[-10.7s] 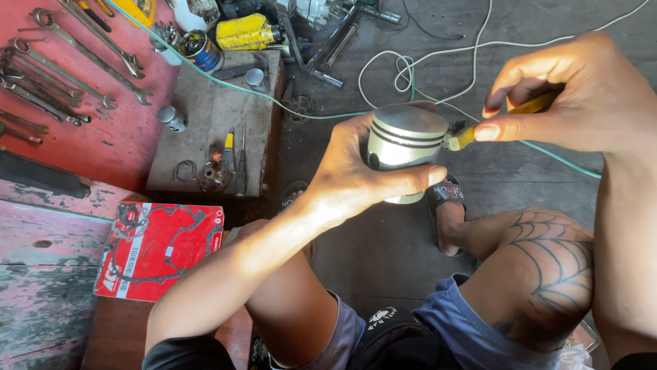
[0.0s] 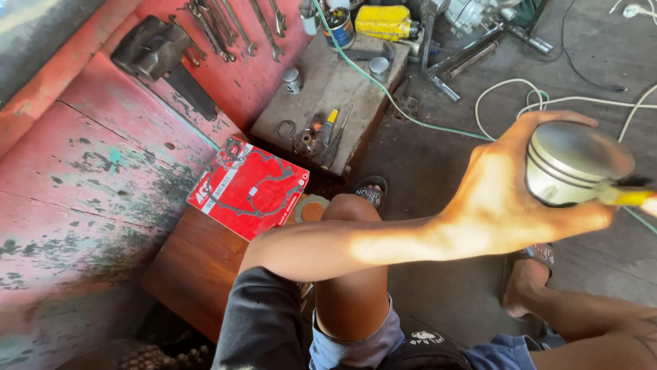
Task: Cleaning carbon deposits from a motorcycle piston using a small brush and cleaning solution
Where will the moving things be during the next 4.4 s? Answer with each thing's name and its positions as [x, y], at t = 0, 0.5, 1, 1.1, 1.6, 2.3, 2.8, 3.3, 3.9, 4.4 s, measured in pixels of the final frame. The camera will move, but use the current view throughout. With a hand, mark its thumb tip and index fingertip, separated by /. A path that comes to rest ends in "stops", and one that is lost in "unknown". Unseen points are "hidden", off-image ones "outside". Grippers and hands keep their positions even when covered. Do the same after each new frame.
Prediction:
large silver piston: [575, 164] [580, 174] [553, 173] [558, 172] [549, 165] [540, 152] [536, 142] [530, 135] [534, 175] [525, 158]
small yellow-handled wire brush: hidden hidden [635, 218] [628, 220] [626, 215] [624, 205] [612, 195] outside [609, 202] [653, 186]
left hand: [599, 214]/[589, 128] [599, 223]/[594, 140] [580, 218]/[570, 135] [579, 219]/[570, 133] [560, 214]/[555, 123] [554, 195]/[541, 107] [549, 184]/[533, 98] [573, 173]/[552, 98] [570, 219]/[563, 159] [574, 197]/[560, 146]

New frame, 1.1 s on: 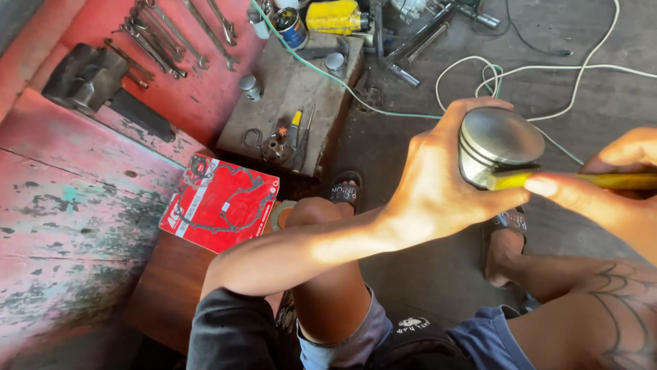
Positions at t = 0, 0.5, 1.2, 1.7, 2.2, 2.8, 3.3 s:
large silver piston: [498, 147] [488, 141] [478, 130] [474, 119] [460, 115] [477, 152] [466, 138]
small yellow-handled wire brush: [575, 181] [570, 178] [568, 168] [552, 161] [607, 92] [546, 169] [582, 149]
left hand: [523, 190]/[502, 106] [507, 188]/[488, 99] [498, 170]/[472, 85] [493, 159]/[464, 76] [505, 148]/[474, 76] [514, 191]/[501, 133] [514, 169]/[496, 121]
right hand: [543, 183]/[593, 189] [528, 185]/[583, 191] [528, 166]/[571, 180] [505, 153]/[556, 188] [617, 106]/[628, 123] [500, 178]/[545, 188] [525, 152]/[599, 186]

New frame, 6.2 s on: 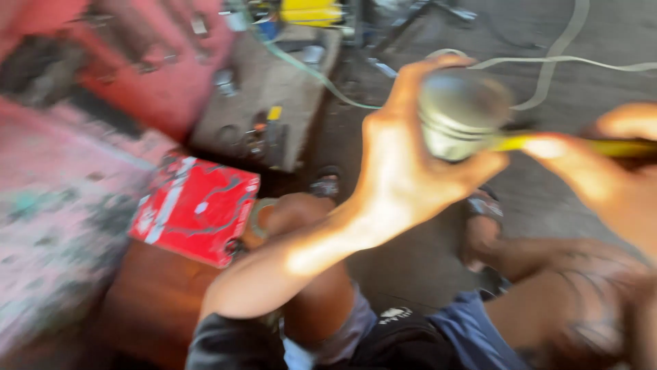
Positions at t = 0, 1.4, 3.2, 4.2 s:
large silver piston: [462, 113] [465, 126] [462, 120] [464, 137]
small yellow-handled wire brush: [575, 146] [578, 151] [560, 142] [625, 134]
left hand: [499, 154]/[465, 66] [506, 155]/[476, 87] [486, 160]/[450, 76] [508, 175]/[475, 104]
right hand: [526, 140]/[577, 146] [516, 141]/[606, 185] [545, 137]/[581, 159] [585, 132]/[601, 139]

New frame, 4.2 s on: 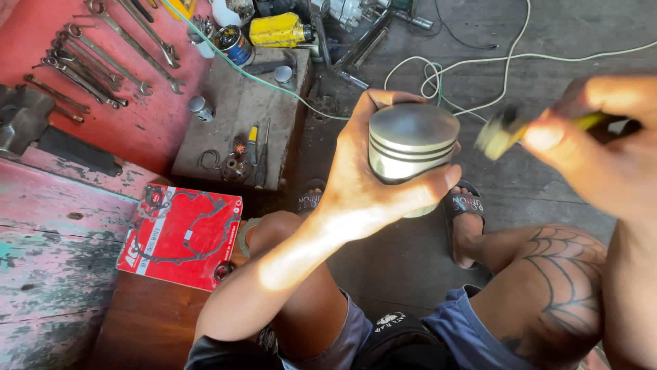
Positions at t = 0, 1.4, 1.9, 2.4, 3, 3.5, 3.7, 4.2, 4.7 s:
large silver piston: [413, 144] [410, 165] [419, 166] [403, 166] [415, 163] [414, 167] [424, 171] [424, 158] [428, 152]
small yellow-handled wire brush: [560, 125] [524, 167] [538, 156] [514, 164] [504, 162] [517, 153] [512, 160] [528, 147] [547, 130]
left hand: [455, 175]/[419, 113] [447, 214]/[430, 132] [458, 212]/[441, 139] [445, 204]/[424, 142] [460, 200]/[436, 142] [468, 206]/[437, 142] [468, 205]/[438, 145] [470, 197]/[429, 131] [468, 192]/[428, 124]
right hand: [525, 127]/[543, 131] [488, 188]/[507, 167] [491, 171]/[538, 155] [482, 179]/[539, 173] [476, 169]/[540, 170] [476, 170]/[534, 159] [478, 170]/[533, 159] [488, 158]/[533, 158] [527, 141]/[537, 132]

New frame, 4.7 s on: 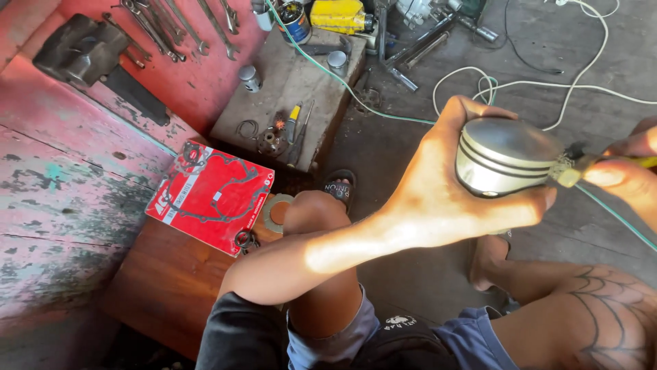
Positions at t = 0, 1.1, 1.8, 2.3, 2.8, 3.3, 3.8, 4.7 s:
large silver piston: [506, 156] [493, 173] [512, 195] [509, 189] [509, 187] [519, 196] [513, 199] [508, 177]
small yellow-handled wire brush: [616, 164] [586, 150] [617, 179] [606, 179] [611, 163] [633, 151] [616, 175] [614, 170]
left hand: [546, 204]/[510, 129] [525, 135]/[528, 128] [545, 179]/[550, 153] [534, 162]/[547, 149] [534, 157]/[549, 148] [545, 177]/[558, 161] [541, 176]/[558, 163] [550, 156]/[537, 139]
right hand: [591, 171]/[603, 165] [545, 172]/[564, 165] [569, 217]/[594, 184] [563, 216]/[591, 186] [551, 199]/[593, 185] [557, 187]/[607, 172] [560, 210]/[599, 187] [535, 194]/[598, 184]

